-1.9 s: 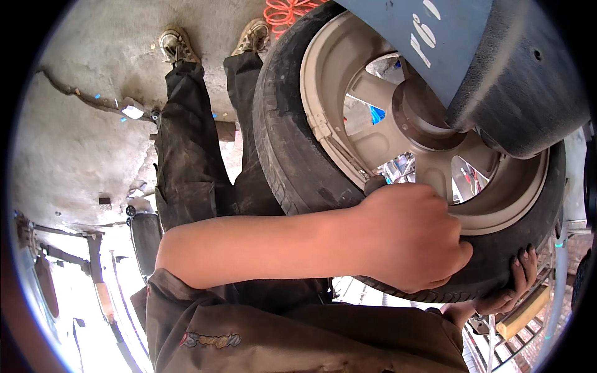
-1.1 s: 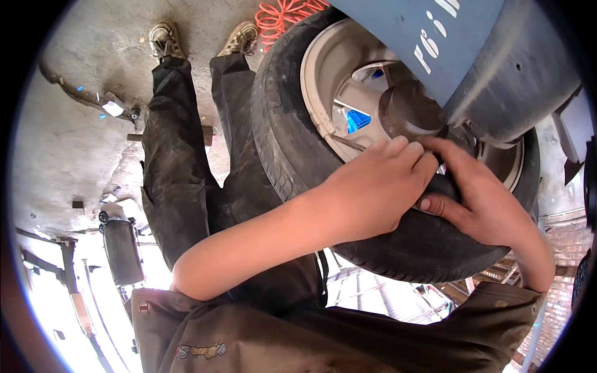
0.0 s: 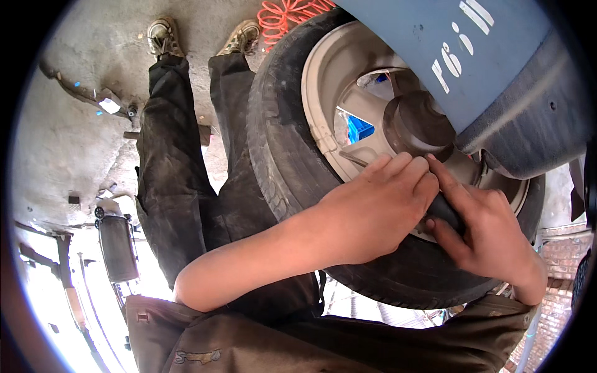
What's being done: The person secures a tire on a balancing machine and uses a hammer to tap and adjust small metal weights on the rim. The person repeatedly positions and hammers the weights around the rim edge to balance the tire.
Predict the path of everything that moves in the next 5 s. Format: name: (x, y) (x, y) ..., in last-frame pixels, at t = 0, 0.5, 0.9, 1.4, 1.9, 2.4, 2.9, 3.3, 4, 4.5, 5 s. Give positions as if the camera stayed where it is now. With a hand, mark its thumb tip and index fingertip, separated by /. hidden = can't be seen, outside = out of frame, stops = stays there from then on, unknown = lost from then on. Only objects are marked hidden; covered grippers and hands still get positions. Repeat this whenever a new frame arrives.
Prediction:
black-handled screwdriver: (440, 209) (423, 198) (418, 183) (426, 185) (436, 200) (422, 184) (437, 186) (449, 200) (422, 191) (428, 193) (427, 178)
left hand: (398, 213)/(424, 181) (387, 202)/(403, 173) (391, 192)/(398, 167) (376, 188)/(390, 172) (393, 183)/(395, 169) (387, 185)/(392, 174) (395, 180)/(401, 161) (411, 204)/(415, 188) (386, 196)/(395, 174) (392, 185)/(398, 168) (394, 179)/(401, 159)
right hand: (439, 227)/(433, 155) (425, 216)/(420, 149) (420, 200)/(418, 151) (409, 195)/(415, 182) (422, 175)/(417, 200) (405, 180)/(405, 189) (414, 184)/(426, 166) (430, 209)/(430, 183) (409, 208)/(414, 186) (416, 197)/(418, 160) (415, 189)/(415, 162)

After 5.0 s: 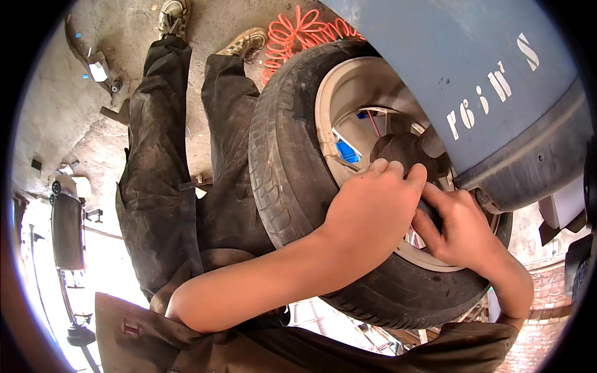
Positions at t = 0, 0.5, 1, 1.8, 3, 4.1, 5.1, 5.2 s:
black-handled screwdriver: (424, 207) (416, 222) (417, 207) (409, 200) (424, 213) (384, 187) (388, 187) (386, 181)
left hand: (394, 205)/(405, 188) (379, 206)/(396, 193) (394, 197)/(402, 182) (392, 191)/(397, 178) (399, 202)/(395, 187) (307, 143)/(340, 140) (319, 148)/(336, 148) (320, 146)/(336, 146)
right hand: (413, 216)/(413, 193) (406, 205)/(408, 235) (405, 210)/(412, 192) (403, 205)/(400, 187) (410, 189)/(406, 215) (389, 195)/(397, 194) (391, 197)/(398, 186) (391, 194)/(396, 185)

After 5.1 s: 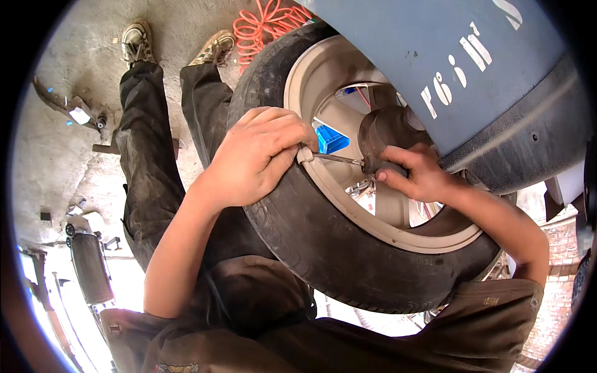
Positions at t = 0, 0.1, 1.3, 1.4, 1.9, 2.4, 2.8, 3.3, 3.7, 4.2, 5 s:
black-handled screwdriver: (373, 165) (371, 160) (378, 198) (375, 195) (382, 196) (389, 196) (387, 195) (366, 194) (361, 207) (368, 189) (335, 186)
left hand: (288, 147)/(305, 143) (288, 145)/(305, 141) (306, 152)/(304, 146) (305, 150)/(302, 143) (308, 154)/(304, 148) (303, 166)/(316, 150) (300, 163)/(311, 150) (302, 159)/(309, 145) (304, 162)/(306, 154) (299, 156)/(313, 144) (295, 150)/(312, 147)
right hand: (378, 176)/(385, 162) (378, 172)/(383, 161) (386, 219)/(405, 213) (382, 223)/(399, 212) (396, 221)/(399, 194) (399, 223)/(407, 200) (400, 216)/(407, 198) (394, 233)/(387, 190) (384, 247)/(387, 210) (386, 215)/(391, 211) (377, 242)/(394, 220)

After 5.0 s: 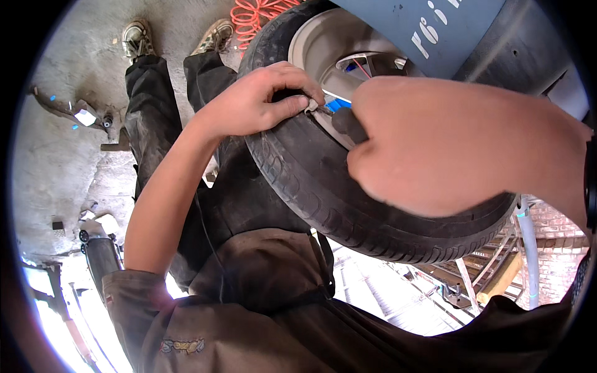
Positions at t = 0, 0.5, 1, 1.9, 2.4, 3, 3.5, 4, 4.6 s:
black-handled screwdriver: (343, 120) (362, 143) (363, 123) (380, 155) (341, 146) (361, 124) (350, 141) (321, 52) (392, 131)
small metal wheel weight: (312, 105) (314, 110) (316, 107) (316, 111) (313, 109) (314, 105) (316, 108) (313, 80) hidden
left hand: (304, 106)/(319, 103) (303, 111)/(321, 102) (299, 105)/(325, 100) (299, 109)/(324, 106) (294, 107)/(323, 102) (298, 104)/(324, 97) (297, 106)/(321, 96) (301, 92)/(317, 74) (201, 59)/(208, 44)
right hand: (391, 173)/(404, 151) (396, 190)/(388, 159) (392, 156)/(402, 152) (435, 191)/(385, 137) (397, 196)/(356, 146) (411, 151)/(398, 117) (378, 174)/(374, 142) (359, 48)/(349, 30) (427, 158)/(423, 130)

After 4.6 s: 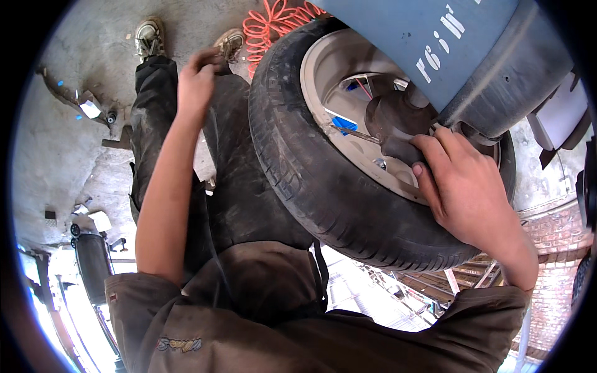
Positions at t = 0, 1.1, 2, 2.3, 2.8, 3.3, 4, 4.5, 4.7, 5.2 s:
black-handled screwdriver: (392, 145) (369, 146) (382, 149) (379, 143) (359, 130) (363, 143) (376, 136) (377, 130) (375, 133) (373, 139)
left hand: (214, 65)/(222, 51) (296, 119)/(308, 110) (294, 107)/(308, 88) (269, 59)/(276, 51) (253, 47)/(276, 53) (256, 52)/(280, 58) (253, 50)/(276, 55) (251, 52)/(273, 56) stops
right hand: (423, 170)/(420, 144) (398, 182)/(376, 135) (412, 176)/(389, 135) (412, 174)/(385, 134) (412, 177)/(370, 131) (388, 184)/(366, 139) (393, 161)/(389, 128) (397, 144)/(389, 116) (383, 147)/(388, 130) (380, 147)/(383, 152)

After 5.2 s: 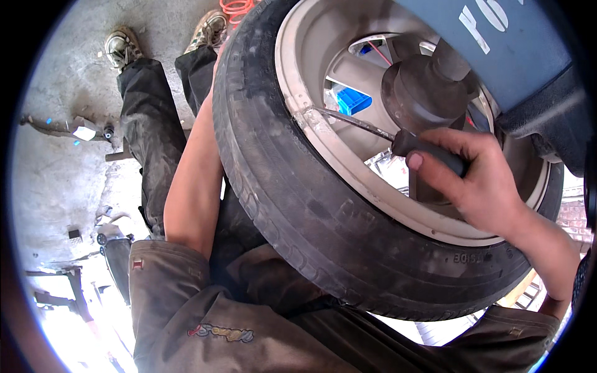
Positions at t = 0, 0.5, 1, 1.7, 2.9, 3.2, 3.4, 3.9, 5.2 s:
black-handled screwdriver: (401, 143) (405, 137) (409, 145) (402, 143) (431, 133) (416, 125) (431, 137) (424, 130) (405, 121)
left hand: (226, 33)/(255, 32) (230, 34)/(258, 33) (228, 38)/(256, 36) (230, 38)/(257, 36) (400, 135)/(380, 137) (415, 125)/(394, 149) (422, 133)/(403, 154) (415, 126)/(399, 150) (396, 129)/(386, 137)
right hand: (411, 159)/(415, 158) (418, 159)/(420, 141) (437, 178)/(423, 123) (413, 163)/(411, 141) (466, 141)/(459, 126) (456, 146)/(440, 123) (467, 164)/(449, 133) (461, 153)/(447, 126) (422, 119)/(421, 141)

